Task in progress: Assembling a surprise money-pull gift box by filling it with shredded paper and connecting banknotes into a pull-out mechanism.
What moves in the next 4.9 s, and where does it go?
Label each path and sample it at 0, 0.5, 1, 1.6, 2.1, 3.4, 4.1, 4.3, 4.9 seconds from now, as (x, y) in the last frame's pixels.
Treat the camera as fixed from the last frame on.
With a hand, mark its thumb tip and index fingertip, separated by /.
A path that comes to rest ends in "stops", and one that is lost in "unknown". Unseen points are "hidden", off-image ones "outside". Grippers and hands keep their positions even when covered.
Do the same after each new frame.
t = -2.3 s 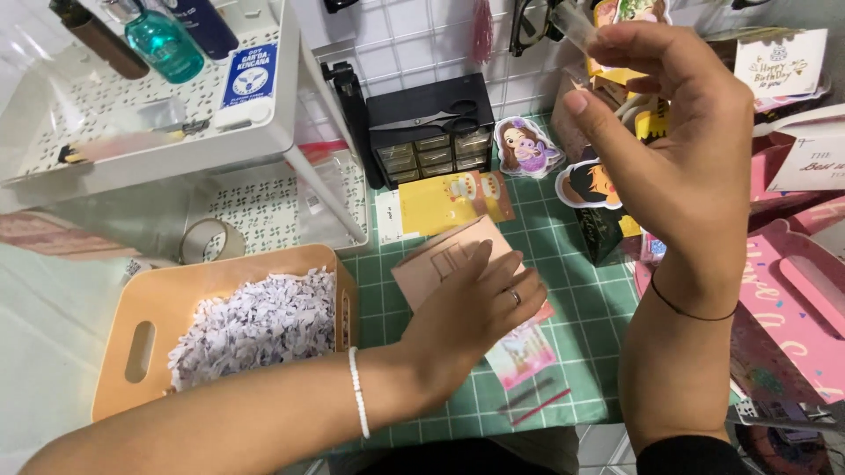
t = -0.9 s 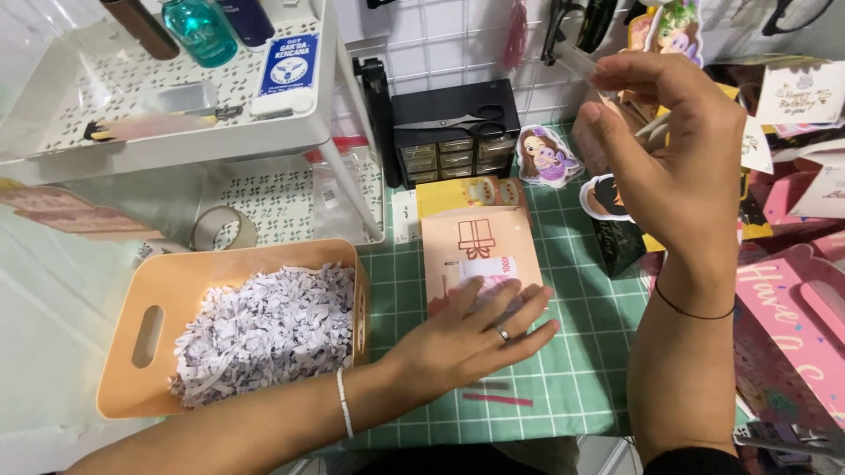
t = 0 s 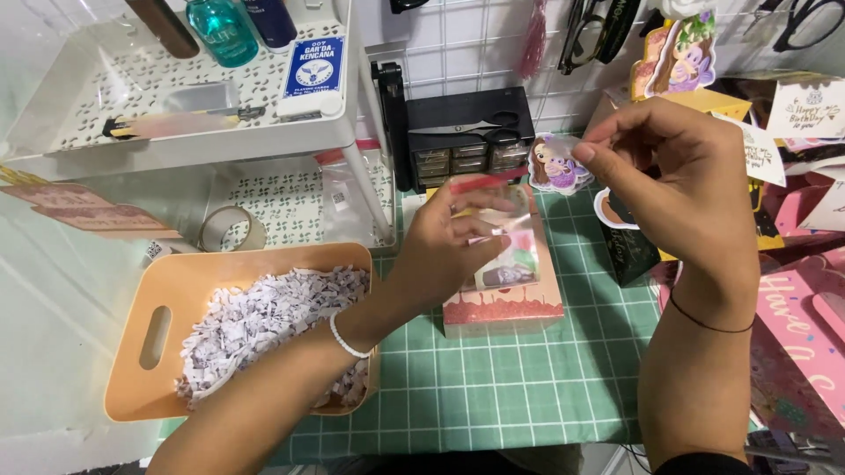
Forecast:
strip of banknotes in clear sleeves: (499, 244) (512, 251) (515, 252) (516, 255) (517, 255) (514, 250) (524, 229) stops
cake-shaped PULL birthday card: (86, 211) (86, 211) (86, 211) (86, 211) (86, 211) (86, 211) (86, 211) (86, 211) (108, 196)
piece of clear tape: (560, 146) (514, 194) (504, 196) (497, 196) (494, 197) hidden hidden hidden hidden
left hand: (507, 238)/(494, 196) (513, 220)/(512, 201) (510, 217)/(513, 200) (511, 220)/(516, 195) (513, 221)/(517, 201) (487, 197)/(504, 191) (168, 164)/(149, 124) outside (45, 195)/(11, 136)
right hand: (579, 146)/(590, 145) (525, 192)/(538, 161) (517, 185)/(531, 189) (512, 186)/(525, 185) (507, 186)/(524, 190) (506, 197)/(504, 196) (543, 173)/(553, 161) (546, 173)/(554, 166) (530, 178)/(538, 173)

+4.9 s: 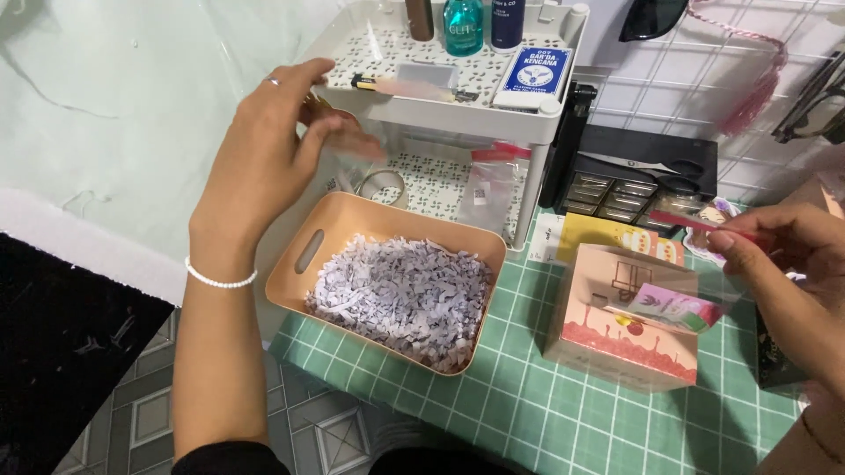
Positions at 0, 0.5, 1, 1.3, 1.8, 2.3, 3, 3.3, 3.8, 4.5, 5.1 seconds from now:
strip of banknotes in clear sleeves: (680, 281) (680, 284) (692, 289) (692, 291) (692, 292) (705, 288) (700, 293) (696, 293) (695, 292) (688, 296) (685, 293)
cake-shaped PULL birthday card: (341, 132) (317, 39) (587, 167) (600, 176) (636, 156) (662, 168) (679, 174) (679, 180) (681, 188) (674, 203) (681, 184)
left hand: (332, 116)/(334, 70) outside (599, 101)/(598, 70) (612, 140)/(629, 110) (657, 230)/(656, 75) (684, 234)/(682, 99) (697, 243)/(721, 109) (699, 243)/(723, 114) (705, 246)/(734, 123) (675, 279)/(694, 97) (699, 245)/(683, 106)
right hand: (713, 234)/(724, 232) (718, 239)/(724, 237) (736, 259)/(729, 251) (730, 258)/(720, 250) (726, 259)/(716, 251) (725, 252)/(720, 243) (709, 241)/(735, 247) (722, 235)/(732, 227) (723, 235)/(729, 228) (726, 229)/(741, 229) (721, 229)/(733, 217)

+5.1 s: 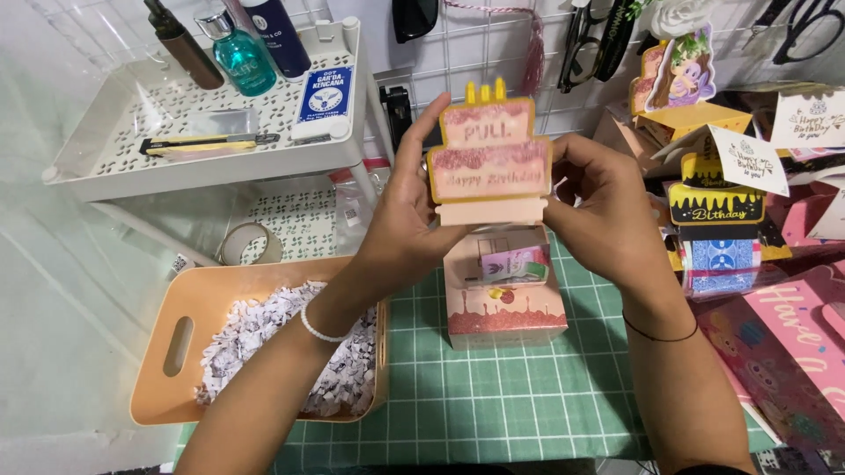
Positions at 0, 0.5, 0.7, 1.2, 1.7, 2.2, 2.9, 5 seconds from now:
cake-shaped PULL birthday card: (488, 158) (482, 177) (485, 177) (488, 174) (489, 167) (501, 146) (500, 146) hidden
left hand: (495, 220)/(441, 98) (495, 198)/(474, 131) (496, 187)/(485, 133) (487, 173)/(486, 128) (496, 167)/(488, 132) (505, 159)/(501, 116) (482, 166)/(473, 137) (510, 344)/(497, 315)
right hand: (522, 192)/(524, 180) (516, 194)/(518, 186) (521, 194)/(522, 192) (531, 188)/(525, 186) (545, 151)/(548, 149) (533, 165)/(560, 116) (532, 167)/(528, 151) unknown

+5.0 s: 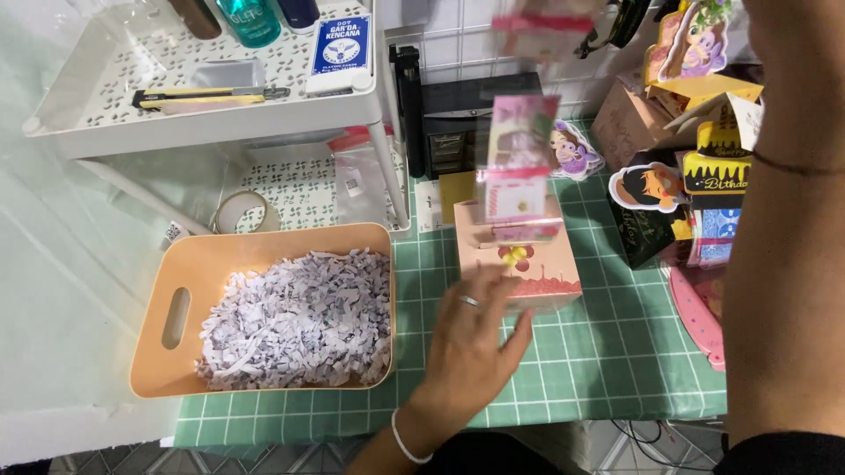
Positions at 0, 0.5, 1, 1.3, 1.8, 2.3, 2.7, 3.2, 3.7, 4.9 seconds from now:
strip of banknotes in clear sleeves: hidden (536, 175) (520, 192) (519, 200) (518, 215) (513, 208) (516, 210) (523, 229) (534, 245) (535, 284)
cake-shaped PULL birthday card: hidden hidden (528, 33) (528, 41) (567, 292) (534, 320) (533, 319) (532, 332) (540, 341) (519, 236)
left hand: (531, 310)/(518, 281) (511, 270)/(458, 210) (520, 296)/(501, 293) (542, 312)/(475, 249) (535, 308)/(510, 283) (533, 336)/(500, 290) (510, 326)/(496, 284) (502, 338)/(475, 289) (520, 318)/(542, 304) (531, 309)/(504, 271)

